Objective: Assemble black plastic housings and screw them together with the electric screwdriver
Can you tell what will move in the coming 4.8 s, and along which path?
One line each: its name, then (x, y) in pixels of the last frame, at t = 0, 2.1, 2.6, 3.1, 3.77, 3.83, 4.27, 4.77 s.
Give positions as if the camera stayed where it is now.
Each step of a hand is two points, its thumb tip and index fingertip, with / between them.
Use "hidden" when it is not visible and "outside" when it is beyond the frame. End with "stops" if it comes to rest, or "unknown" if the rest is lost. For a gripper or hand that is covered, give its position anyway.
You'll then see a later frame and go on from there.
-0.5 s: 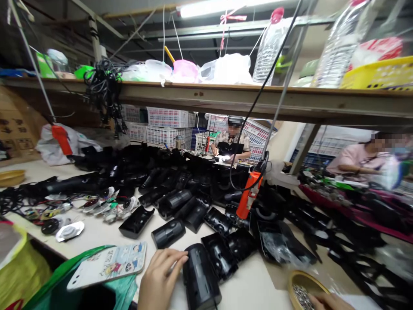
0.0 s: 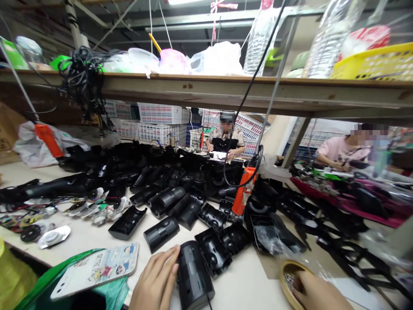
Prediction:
black cylindrical plastic housing: (194, 275) (192, 276) (190, 277) (192, 275) (193, 288) (193, 287) (190, 280) (191, 279)
orange electric screwdriver: (244, 191) (244, 191) (244, 191) (244, 191) (240, 193) (242, 202) (270, 243) hidden
right hand: (297, 284)/(297, 293) (214, 291)/(207, 269) (207, 298)/(205, 270) (206, 298)/(208, 268) (237, 202)/(234, 197) (229, 214)/(234, 204) (236, 240)/(237, 238) unknown

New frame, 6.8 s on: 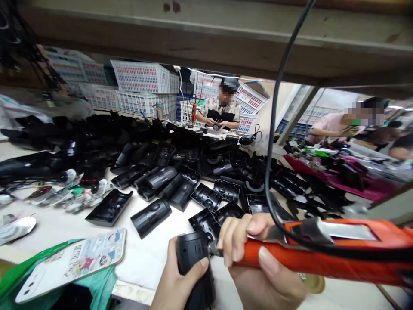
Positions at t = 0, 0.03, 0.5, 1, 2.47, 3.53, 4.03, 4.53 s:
black cylindrical plastic housing: (195, 268) (194, 268) (191, 260) (186, 258) (177, 258) (178, 264) hidden hidden
orange electric screwdriver: (323, 250) (317, 243) (271, 260) (313, 260) outside (251, 171) stops
black U-shaped bracket: hidden hidden hidden hidden hidden hidden (317, 256) (222, 275)
left hand: (204, 251)/(190, 239) (205, 251)/(190, 239) (207, 253)/(189, 230) (185, 239)/(174, 228) (171, 247)/(159, 232) (171, 259)/(186, 242) unknown
right hand: (258, 244)/(249, 233) (254, 243)/(245, 232) (214, 252)/(210, 244) (260, 254)/(250, 240) outside/(194, 307) (327, 241)/(329, 235) (363, 281)/(326, 280) (245, 268)/(235, 254)

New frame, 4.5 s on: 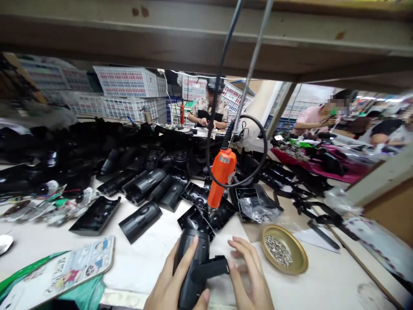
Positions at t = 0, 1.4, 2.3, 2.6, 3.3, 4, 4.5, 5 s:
black cylindrical plastic housing: hidden (203, 275) (201, 264) (203, 260) (204, 265) (208, 247) (204, 262) (198, 258)
orange electric screwdriver: (221, 178) (221, 178) (221, 178) (221, 178) (221, 178) (221, 178) (221, 178) (293, 205)
black U-shaped bracket: (212, 268) (221, 267) (216, 261) (218, 256) (219, 263) (231, 258) (220, 260) (207, 253)
right hand: (233, 258)/(225, 246) (219, 274)/(216, 265) (213, 266)/(209, 260) (215, 257)/(211, 251) (269, 236)/(268, 237) (248, 246)/(249, 261) (248, 172)/(231, 175) (256, 202)/(255, 199)

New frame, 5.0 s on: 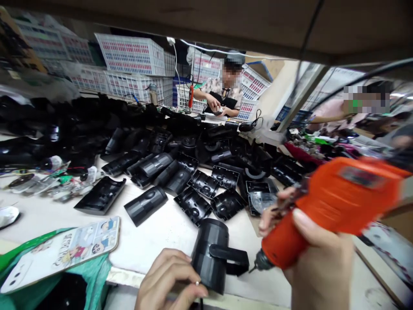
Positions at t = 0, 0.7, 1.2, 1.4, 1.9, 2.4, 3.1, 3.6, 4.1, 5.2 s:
black cylindrical plastic housing: (210, 256) (210, 256) (212, 248) (212, 254) (211, 254) (210, 256) (209, 263) (198, 277) (206, 268) (218, 259)
orange electric screwdriver: (329, 209) (315, 257) (321, 260) (328, 245) (315, 190) (308, 192) (263, 190) (248, 143) stops
black U-shaped bracket: (231, 257) (231, 257) (228, 251) (229, 254) (235, 262) (234, 269) (233, 278) (196, 255) (210, 252) (225, 241)
right hand: (287, 202)/(281, 197) (335, 278)/(284, 219) (343, 276)/(294, 225) (338, 233)/(313, 205) (281, 190)/(268, 182) (263, 198)/(253, 188) (239, 206)/(235, 203) (257, 223)/(279, 195) (203, 237)/(198, 227) (221, 240)/(220, 230)

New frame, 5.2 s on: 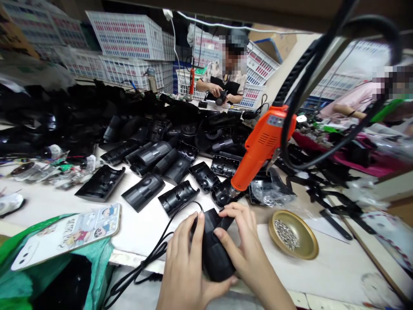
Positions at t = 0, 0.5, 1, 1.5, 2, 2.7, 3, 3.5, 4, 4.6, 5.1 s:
black cylindrical plastic housing: (215, 245) (221, 248) (221, 248) (224, 248) (212, 245) (212, 245) (212, 245) (212, 245) (212, 245) (215, 235) (223, 246)
orange electric screwdriver: (261, 149) (261, 149) (261, 149) (261, 149) (261, 149) (261, 149) (262, 138) (342, 236) (343, 253) (345, 276) (359, 250)
black U-shaped bracket: (223, 227) (223, 225) (223, 223) (221, 222) (215, 223) stops
left hand: (221, 266)/(200, 216) (219, 279)/(199, 220) (210, 268)/(208, 229) (199, 263)/(210, 246) (202, 258)/(210, 257) (199, 273)/(206, 285) (197, 268)/(204, 284) (207, 279)/(208, 282) (204, 278)/(206, 280) (204, 249)/(200, 215) (217, 263)/(209, 226)
right hand: (219, 226)/(219, 217) (281, 221)/(285, 228) (282, 228)/(280, 234) (288, 225)/(286, 231) (215, 254)/(217, 274) (284, 156)/(277, 154) (278, 145)/(254, 144) (326, 255)/(282, 222) unknown

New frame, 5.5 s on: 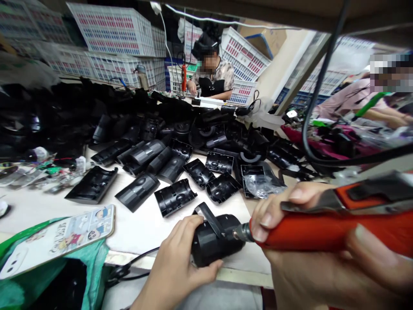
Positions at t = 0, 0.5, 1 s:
right hand: (346, 223)/(303, 198) (294, 195)/(266, 189) (241, 191)/(232, 190)

